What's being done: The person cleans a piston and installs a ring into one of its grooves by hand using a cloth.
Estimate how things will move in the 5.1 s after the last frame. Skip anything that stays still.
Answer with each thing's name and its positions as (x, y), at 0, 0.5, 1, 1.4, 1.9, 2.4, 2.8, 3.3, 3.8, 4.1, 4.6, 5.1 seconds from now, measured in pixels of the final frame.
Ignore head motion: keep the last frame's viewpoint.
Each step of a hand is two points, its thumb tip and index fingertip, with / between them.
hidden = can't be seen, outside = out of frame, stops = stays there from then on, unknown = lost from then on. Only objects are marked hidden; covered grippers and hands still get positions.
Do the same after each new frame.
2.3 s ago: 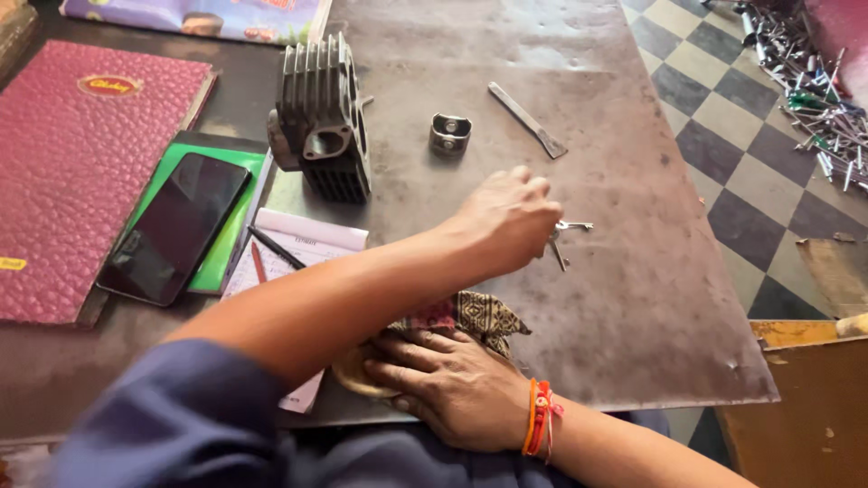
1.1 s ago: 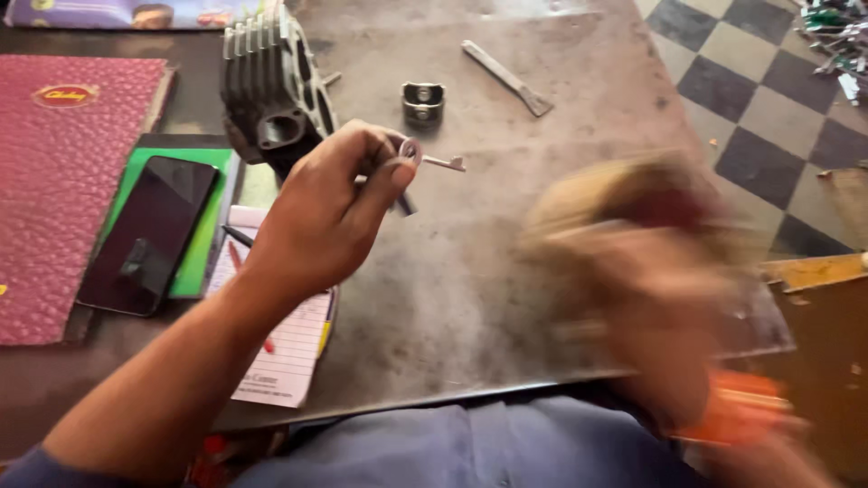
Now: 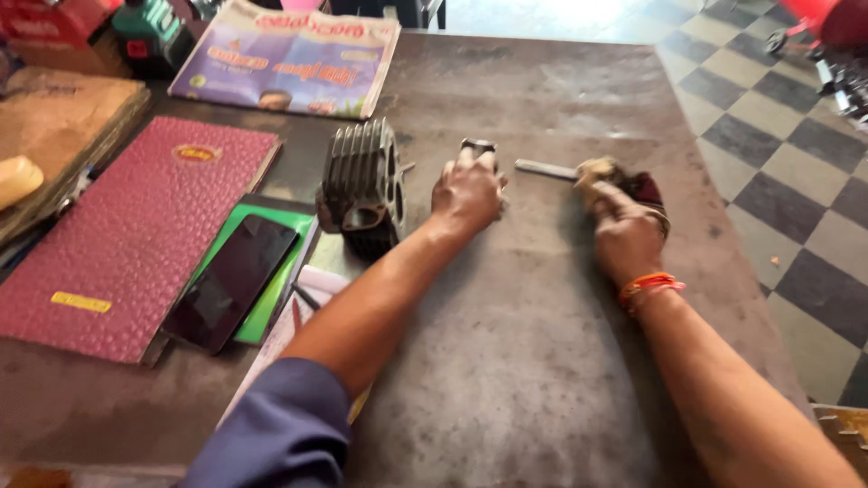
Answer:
bunch of keys: (500, 198) (486, 177) stops
patterned tan cloth rag: (624, 192) (475, 234) (830, 378) outside (586, 285) (602, 285) (586, 271) (552, 327) (520, 335) (575, 340) (529, 339) (494, 323)
left hand: (507, 178)/(499, 163) (445, 283)/(452, 243) (345, 228)/(441, 205) (330, 175)/(455, 160) (556, 242)/(622, 253) (542, 220)/(633, 241) (556, 284)/(630, 259) (548, 336)/(570, 314) (559, 355)/(559, 295) (597, 420)/(621, 358) (540, 314)/(562, 292) (574, 444)/(612, 316)
right hand: (600, 203)/(594, 189) (434, 290)/(430, 273) (759, 390)/(751, 359) (568, 320)/(567, 285) (602, 247)/(584, 214) (641, 226)/(607, 226) (583, 272)/(594, 234) (596, 292)/(535, 281) (582, 292)/(526, 270) (609, 248)/(573, 276) (569, 274)/(536, 273) (572, 261)/(537, 267)

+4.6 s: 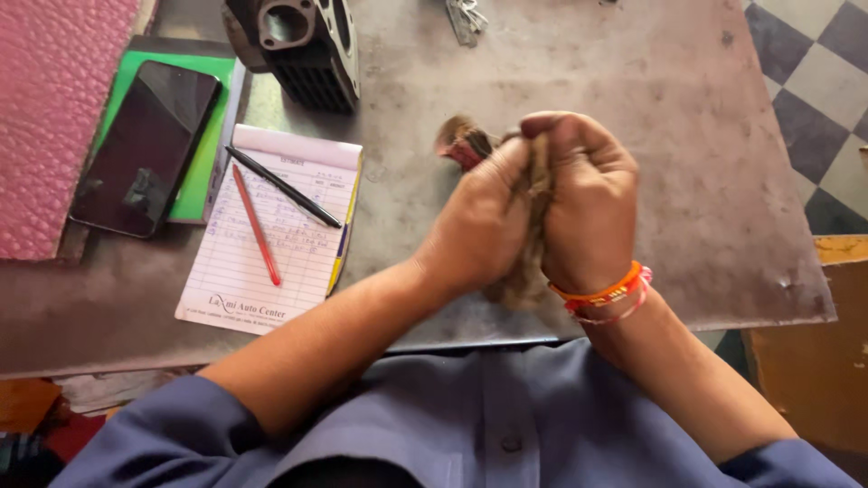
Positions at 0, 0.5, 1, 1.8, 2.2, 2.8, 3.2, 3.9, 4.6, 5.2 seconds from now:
patterned tan cloth rag: (522, 203) (483, 184) (557, 152) (498, 108) (472, 120) (370, 226) (557, 184) (627, 225) (684, 259) hidden
white estimate notepad: (274, 230) (274, 230) (274, 230) (274, 230) (274, 230) (274, 230) (274, 230) (274, 230) (299, 269) (283, 199)
black pen: (283, 187) (283, 187) (283, 187) (283, 187) (283, 187) (283, 187) (283, 187) (283, 187) (332, 192) (324, 135)
red pen: (256, 225) (256, 225) (256, 225) (256, 225) (256, 225) (256, 225) (256, 225) (256, 225) (256, 225) (241, 260)
left hand: (532, 176)/(555, 149) (582, 279)/(616, 153) (412, 113)/(552, 109) (526, 138)/(529, 116) (430, 52)/(461, 49) (362, 175)/(371, 207) (450, 318)/(475, 292) (296, 254)/(280, 188) (310, 216)/(330, 161) (304, 144)/(293, 77)
right hand: (565, 116)/(526, 125) (567, 105)/(527, 124) (620, 116)/(602, 76) (497, 175)/(495, 164) (467, 221)/(442, 199) (407, 336)/(367, 317) (561, 204)/(544, 168) (680, 79)/(666, 73) (448, 176)/(434, 174) (361, 189)/(346, 189)

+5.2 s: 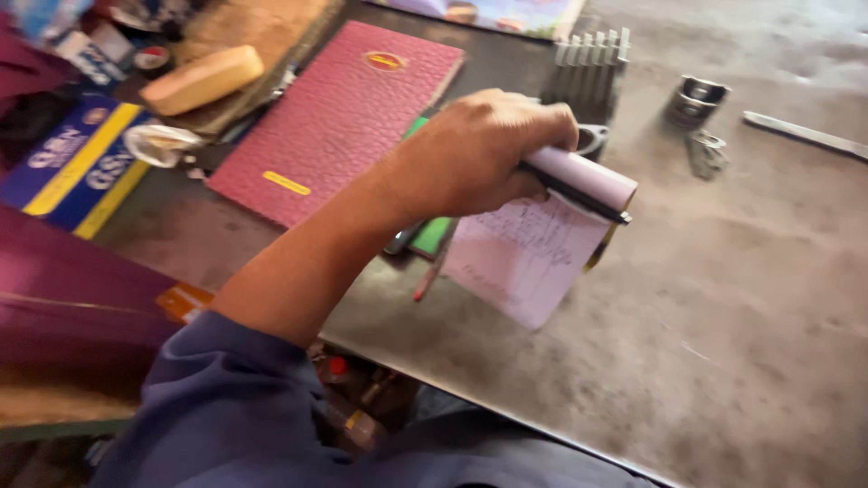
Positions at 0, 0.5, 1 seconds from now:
white estimate notepad: (538, 233) (288, 141) (272, 141)
black pen: (572, 191) (308, 80) (287, 88)
left hand: (534, 192)/(557, 141) (288, 100)/(307, 68) (408, 266)/(387, 250)
right hand: (548, 240)/(534, 237) (574, 208)/(562, 200) (704, 243)/(690, 231)

